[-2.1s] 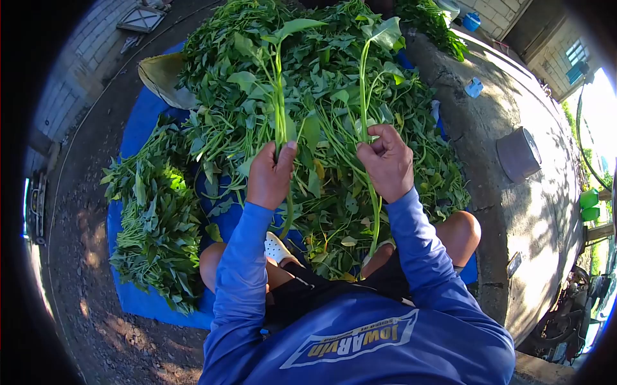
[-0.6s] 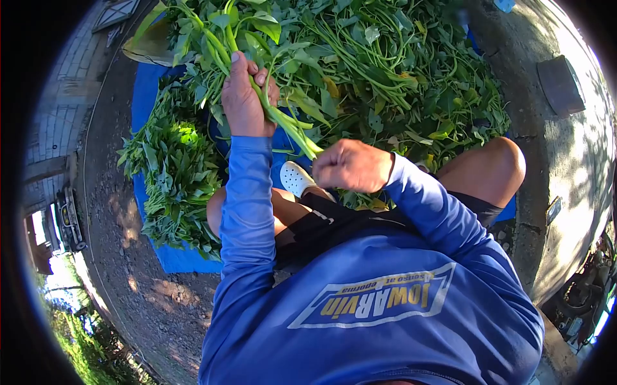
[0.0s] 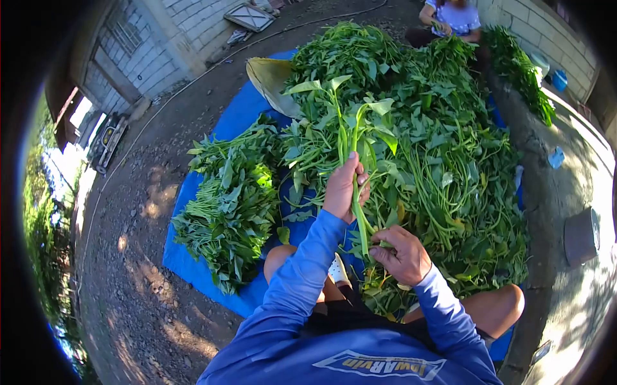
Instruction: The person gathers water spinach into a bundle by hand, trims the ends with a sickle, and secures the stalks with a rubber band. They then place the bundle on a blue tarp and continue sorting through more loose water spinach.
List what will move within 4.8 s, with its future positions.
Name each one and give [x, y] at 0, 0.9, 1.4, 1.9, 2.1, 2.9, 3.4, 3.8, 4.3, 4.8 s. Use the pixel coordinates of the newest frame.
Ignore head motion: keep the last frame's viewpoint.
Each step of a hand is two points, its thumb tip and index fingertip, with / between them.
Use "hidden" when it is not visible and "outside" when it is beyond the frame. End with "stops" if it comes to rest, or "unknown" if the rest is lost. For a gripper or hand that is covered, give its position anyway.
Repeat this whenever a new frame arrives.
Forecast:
bundle of water spinach: [349, 154] [337, 177] [331, 172] [334, 169] [336, 171] [380, 183] [362, 183] [363, 183] [333, 171] [334, 172]
left hand: [352, 153]/[359, 172] [335, 146]/[337, 161] [335, 149]/[336, 164] [346, 156]/[347, 167] [348, 158]/[348, 169] [389, 187]/[395, 193] [365, 166]/[371, 179] [361, 164]/[365, 174] [332, 148]/[338, 158] [338, 151]/[341, 160]
right hand: [374, 251]/[376, 236] [443, 212]/[448, 206] [426, 208]/[429, 203] [424, 209]/[422, 193] [423, 219]/[420, 206] [394, 228]/[394, 206] [403, 261]/[405, 245] [401, 258]/[403, 248] [445, 264]/[444, 261] [446, 211]/[444, 201]

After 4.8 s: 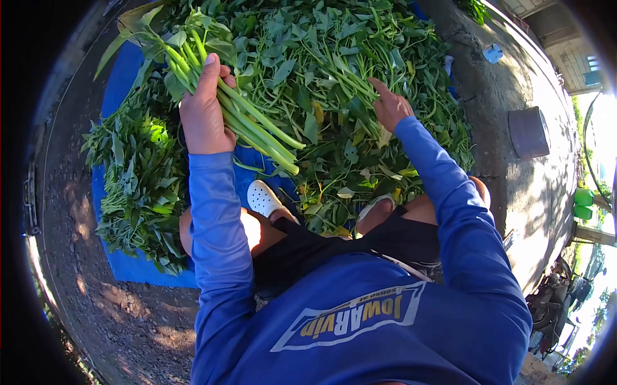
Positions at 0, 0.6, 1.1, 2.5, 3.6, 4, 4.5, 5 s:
bundle of water spinach: [214, 89] [213, 83] [232, 69] [234, 75] [303, 78] [285, 90] [242, 86] [371, 102]
water spinach stalk: hidden [408, 40] [400, 23] hidden hidden hidden hidden hidden
left hand: [212, 59]/[220, 70] [223, 60]/[229, 68] [258, 65]/[259, 72] [260, 68]/[255, 67] [325, 95]/[324, 91] [303, 89]/[298, 81] [256, 70]/[261, 75] [346, 158]/[347, 139]
right hand: [376, 104]/[371, 92] [420, 50]/[414, 48] [410, 66]/[408, 54] [368, 73]/[365, 59] [340, 99]/[331, 78] [353, 156]/[351, 153] [398, 161]/[397, 147] [400, 153]/[377, 116]

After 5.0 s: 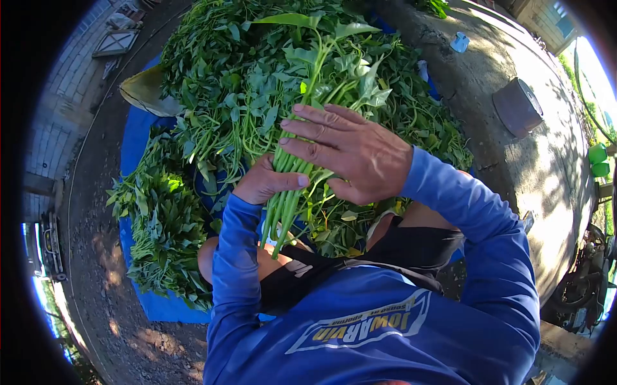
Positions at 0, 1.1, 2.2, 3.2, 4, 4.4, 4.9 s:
bundle of water spinach: [307, 130] [305, 103] [274, 150] [278, 149] [281, 157] [274, 157] [269, 157]
left hand: [305, 179]/[306, 164] [309, 150]/[294, 146] [291, 156]/[292, 160] [297, 158]/[297, 167] [296, 158]/[303, 167] [293, 155]/[296, 157] [292, 155]/[287, 156]
right hand: [336, 163]/[297, 140] [303, 111]/[292, 109] [328, 178]/[325, 170] [345, 82]/[342, 78] [309, 183]/[309, 176] [334, 186]/[331, 181] [320, 194]/[325, 185]

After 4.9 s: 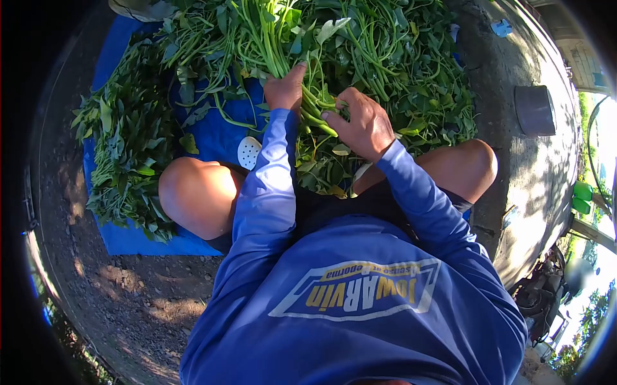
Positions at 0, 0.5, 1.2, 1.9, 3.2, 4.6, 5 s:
bundle of water spinach: [276, 60] [261, 59] [277, 60] [288, 64] [289, 58] [259, 50] [253, 49]
water spinach stalk: hidden hidden [363, 33] [366, 17] hidden hidden hidden
left hand: [305, 64]/[295, 66] [290, 64]/[281, 64] [303, 74]/[297, 77] [312, 70]/[305, 75] [309, 65]/[303, 60] [281, 53]/[282, 52] [280, 56]/[278, 55]
right hand: [334, 116]/[341, 107] [375, 89]/[375, 89] [374, 47]/[372, 44] [381, 59]/[380, 40] [362, 131]/[364, 129] [409, 80]/[429, 61] [377, 63]/[398, 40]

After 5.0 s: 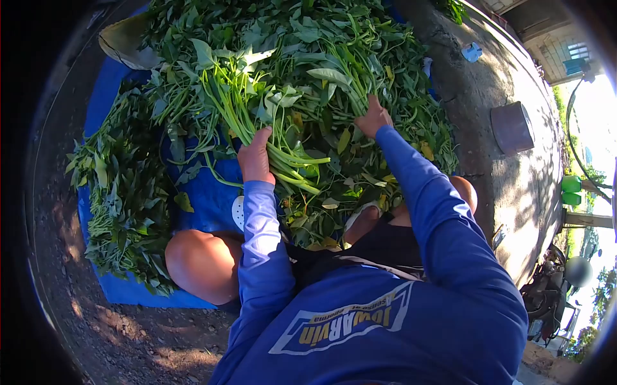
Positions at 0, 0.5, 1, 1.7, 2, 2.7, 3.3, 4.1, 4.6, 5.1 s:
bundle of water spinach: [241, 120] [234, 121] [249, 121] [272, 121] [275, 118] [276, 123] [286, 139] [260, 134] [265, 132] [270, 131]
water spinach stalk: [364, 85] [370, 86] [391, 77] [423, 54] [448, 48] [407, 47] hidden hidden hidden hidden
water spinach stalk: hidden hidden hidden hidden hidden hidden hidden [364, 100] [368, 86] [387, 88]
left hand: [267, 128]/[265, 125] [259, 127]/[259, 126] [274, 134]/[273, 134] [295, 138]/[287, 137] [300, 138]/[293, 136] [301, 140]/[298, 140] [289, 143]/[300, 147] [283, 143]/[277, 137] [289, 143]/[283, 141] [294, 139]/[295, 141]
right hand: [357, 118]/[375, 91] [363, 109]/[375, 101] [398, 102]/[394, 101] [434, 67]/[425, 63] [462, 53]/[450, 48] [416, 64]/[411, 56] [313, 162]/[313, 153] [376, 107]/[375, 103] [376, 105]/[379, 102] [402, 108]/[392, 106]

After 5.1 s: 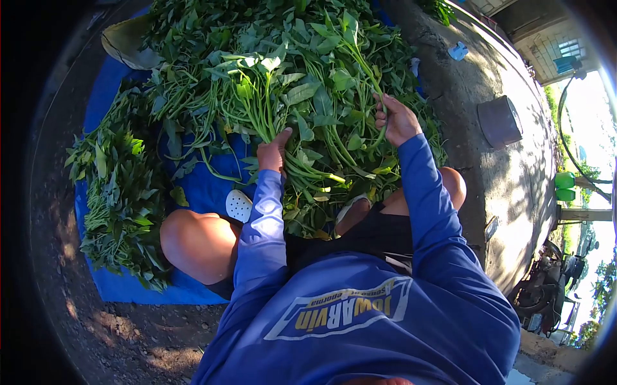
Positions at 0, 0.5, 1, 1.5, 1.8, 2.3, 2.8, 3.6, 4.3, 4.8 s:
bundle of water spinach: [264, 120] [267, 122] [277, 125] [252, 132] [239, 125] [257, 120] [266, 120] [276, 130] [239, 125] [229, 120]
water spinach stalk: [371, 79] [348, 98] hidden hidden hidden hidden hidden hidden hidden hidden
water spinach stalk: hidden hidden hidden hidden [335, 115] [369, 78] [377, 80] hidden hidden hidden
left hand: [286, 127]/[287, 130] [291, 132]/[285, 135] [294, 130]/[296, 134] [274, 136]/[268, 135] [261, 126]/[254, 122] [278, 127]/[274, 128] [287, 130]/[281, 130] [292, 134]/[296, 139] [253, 121]/[260, 114] [247, 121]/[253, 117]
right hand: [385, 96]/[376, 96] [357, 120]/[353, 105] [310, 143]/[307, 126] [317, 145]/[321, 128] [335, 131]/[337, 126] [379, 100]/[376, 95] [391, 93]/[380, 92] [301, 148]/[303, 141] [305, 191]/[313, 160] [353, 129]/[350, 130]

